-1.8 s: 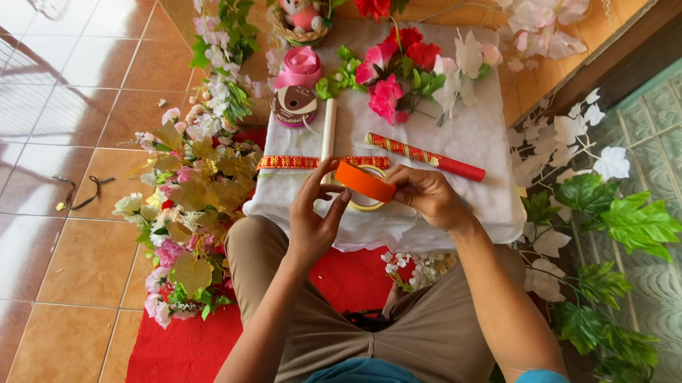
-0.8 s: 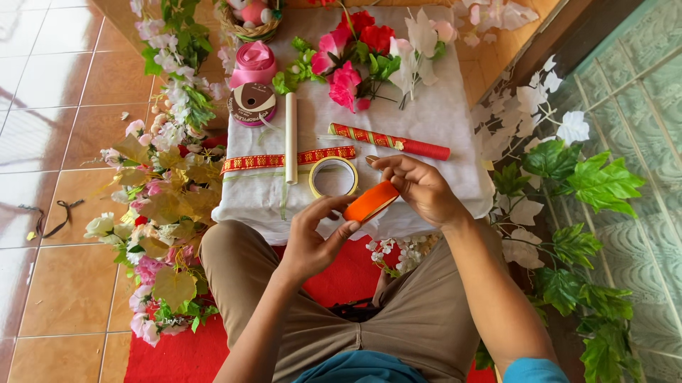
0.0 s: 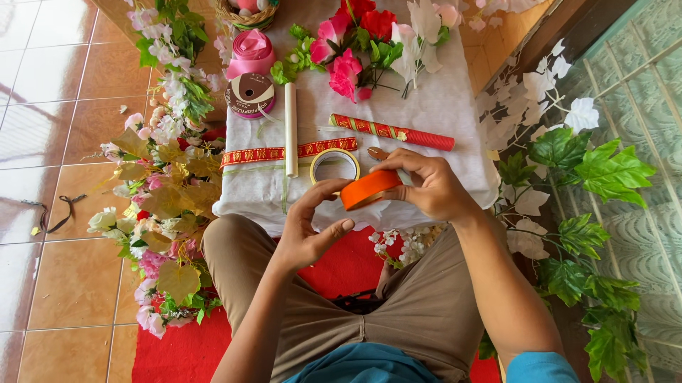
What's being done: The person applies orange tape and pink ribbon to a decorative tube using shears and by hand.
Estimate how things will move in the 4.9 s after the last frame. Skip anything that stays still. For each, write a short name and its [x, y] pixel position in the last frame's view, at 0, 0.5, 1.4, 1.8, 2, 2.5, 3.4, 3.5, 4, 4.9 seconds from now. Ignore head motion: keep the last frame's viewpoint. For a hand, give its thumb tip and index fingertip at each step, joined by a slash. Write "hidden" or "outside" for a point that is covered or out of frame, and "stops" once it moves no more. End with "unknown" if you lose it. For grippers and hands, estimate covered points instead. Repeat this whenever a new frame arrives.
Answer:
orange ribbon roll: [371, 189] [358, 191] [363, 183] [368, 176] [371, 179] [372, 183] [402, 185] [417, 183] [478, 111] [460, 118]
red and gold decorated tube: [391, 132] [391, 132] [391, 132] [391, 132] [391, 132] [391, 132] [391, 132] [391, 132] [391, 132] [394, 117]
left hand: [355, 220]/[350, 184] [340, 202]/[338, 180] [342, 203]/[330, 162] [358, 196]/[350, 179] [359, 194]/[351, 180] [350, 193]/[349, 193] [366, 193]/[364, 191] [368, 179]/[366, 164] [391, 195]/[392, 185] [376, 207]/[378, 194]
right hand: [381, 196]/[374, 171] [373, 209]/[369, 179] [375, 207]/[377, 194] [369, 209]/[378, 195] [370, 211]/[381, 196] [373, 214]/[382, 201] [389, 199]/[387, 193] [404, 192]/[403, 193] [449, 123]/[443, 119] [420, 137]/[429, 123]

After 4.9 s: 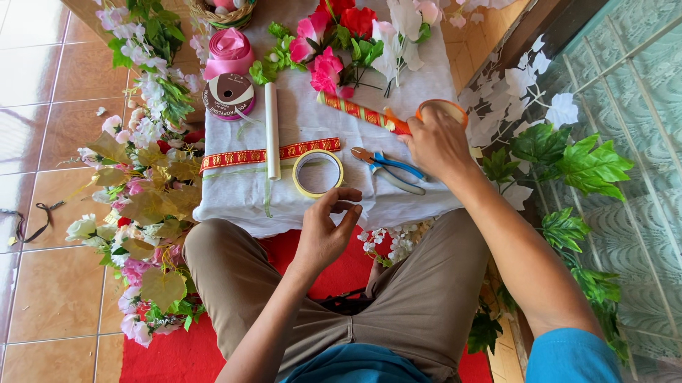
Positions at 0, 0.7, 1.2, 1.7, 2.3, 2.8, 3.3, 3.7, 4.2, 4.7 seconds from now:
orange ribbon roll: [441, 117] [382, 167] [391, 198] [384, 205] [385, 205] [436, 131] [416, 158] [424, 153] [424, 153] [431, 145]
red and gold decorated tube: [375, 117] [325, 134] [324, 145] [349, 132] [310, 133] [206, 145] [257, 140] [296, 140] [343, 163] [309, 152]
left hand: [359, 209]/[360, 196] [367, 175]/[365, 156] [355, 182]/[357, 171] [362, 187]/[354, 170] [352, 192]/[337, 175] [282, 192]/[261, 180] [317, 192]/[297, 179] [342, 195]/[323, 177] [323, 203]/[348, 187] [330, 200]/[328, 189]
right hand: [402, 136]/[411, 122] [359, 181]/[371, 179] [380, 187]/[377, 201] [369, 181]/[372, 199] [380, 183]/[371, 182] [428, 145]/[433, 107] [395, 164]/[396, 150] [356, 206]/[353, 204] [348, 198]/[351, 205] [381, 164]/[385, 149]

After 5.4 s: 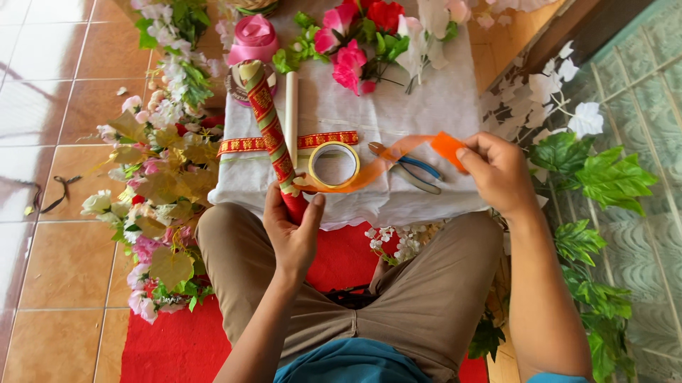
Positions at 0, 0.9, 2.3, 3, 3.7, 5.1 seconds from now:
orange ribbon roll: [453, 152] [421, 181] [430, 200] [436, 200] [426, 191] [403, 202]
red and gold decorated tube: [275, 141] [268, 142] [381, 138] [350, 124] [359, 134] [358, 145]
left hand: [319, 194]/[299, 177] [310, 214]/[299, 185] [389, 203]/[382, 184] [371, 201]/[359, 180] [377, 204]/[367, 185] [386, 209]/[381, 212]
right hand: [458, 154]/[452, 156] [435, 177]/[425, 186] [441, 189]/[439, 204] [432, 214]/[424, 198] [431, 195]/[426, 178] [405, 191]/[395, 161]

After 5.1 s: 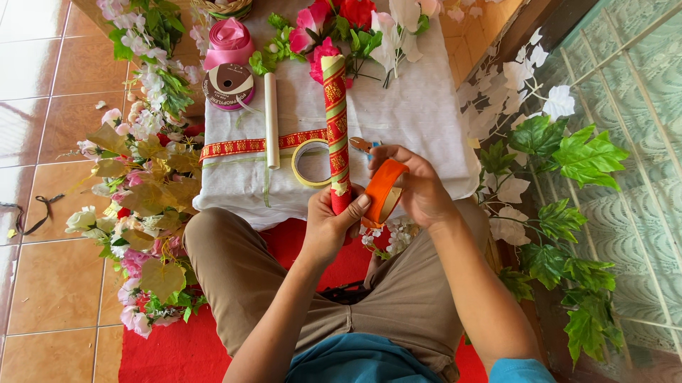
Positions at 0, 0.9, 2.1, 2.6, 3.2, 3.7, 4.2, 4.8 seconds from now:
red and gold decorated tube: [338, 138] [355, 144] [327, 142] [331, 142] [338, 145] [325, 146] stops
left hand: [369, 199]/[365, 203] [381, 207]/[372, 201] [369, 200]/[359, 201] [367, 199]/[357, 204] [368, 200]/[360, 206] stops
right hand: [387, 181]/[375, 152] [386, 168]/[372, 160] [388, 161]/[377, 156] [389, 158]/[378, 151] [391, 158]/[381, 151] [383, 163]/[374, 156] [372, 175]/[363, 169] [378, 170]/[371, 167]

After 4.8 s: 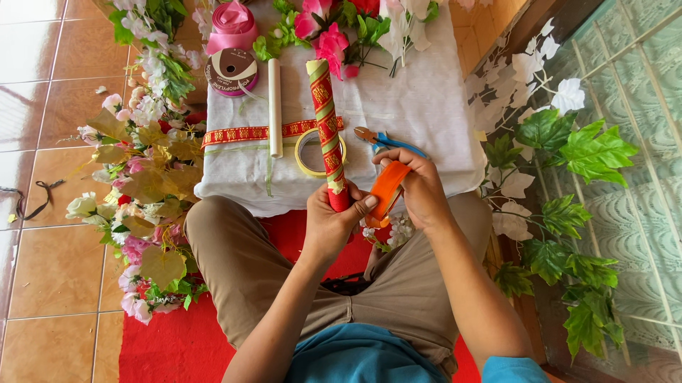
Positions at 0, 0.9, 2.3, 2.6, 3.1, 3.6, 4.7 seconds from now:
orange ribbon roll: [388, 189] [385, 180] [356, 167] [353, 166] [361, 174] [361, 172] [360, 162]
red and gold decorated tube: [328, 137] [328, 154] [279, 129] [280, 133] [287, 127] stops
left hand: [375, 197]/[358, 200] [377, 199]/[366, 189] [349, 164]/[328, 172] [346, 163]/[327, 172] [349, 164]/[330, 173] [368, 175]/[341, 182] [350, 168]/[330, 170]
right hand: [384, 162]/[376, 158] [389, 187]/[378, 201] [373, 207]/[383, 195] [377, 194]/[379, 174] [375, 195]/[373, 192] [374, 196]/[371, 193] [365, 192]/[363, 178]

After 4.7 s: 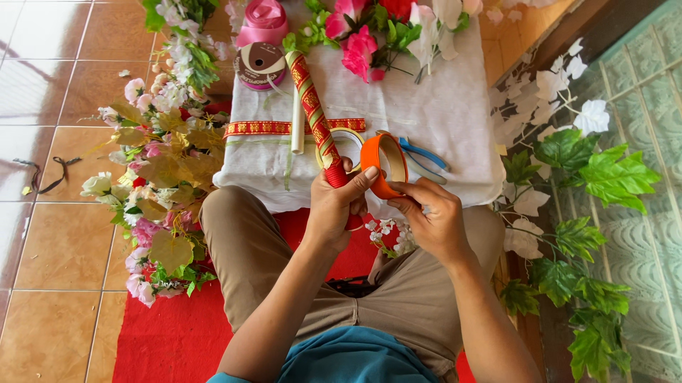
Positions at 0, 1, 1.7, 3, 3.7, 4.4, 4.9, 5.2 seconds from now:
orange ribbon roll: [385, 165] [356, 146] [333, 79] [333, 86] stops
red and gold decorated tube: [319, 126] [263, 112] [245, 150] [266, 147] [335, 76] [337, 88] [317, 74] [307, 69]
pink ribbon roll: [264, 19] [264, 19] [264, 19] [276, 4] [398, 124] [404, 161] [396, 175] [416, 139]
left hand: [374, 171]/[352, 171] [324, 154]/[307, 150] [295, 192]/[282, 194] [304, 188]/[295, 189] [372, 136]/[352, 116] [377, 147]/[357, 133] [364, 139]/[343, 123] [351, 132]/[331, 118]
right hand: [387, 196]/[385, 182] [367, 175]/[372, 170] [315, 109]/[332, 106] [266, 18]/outside [384, 141]/[395, 101] [388, 160]/[380, 135] [397, 178]/[382, 158] [393, 154]/[405, 119]

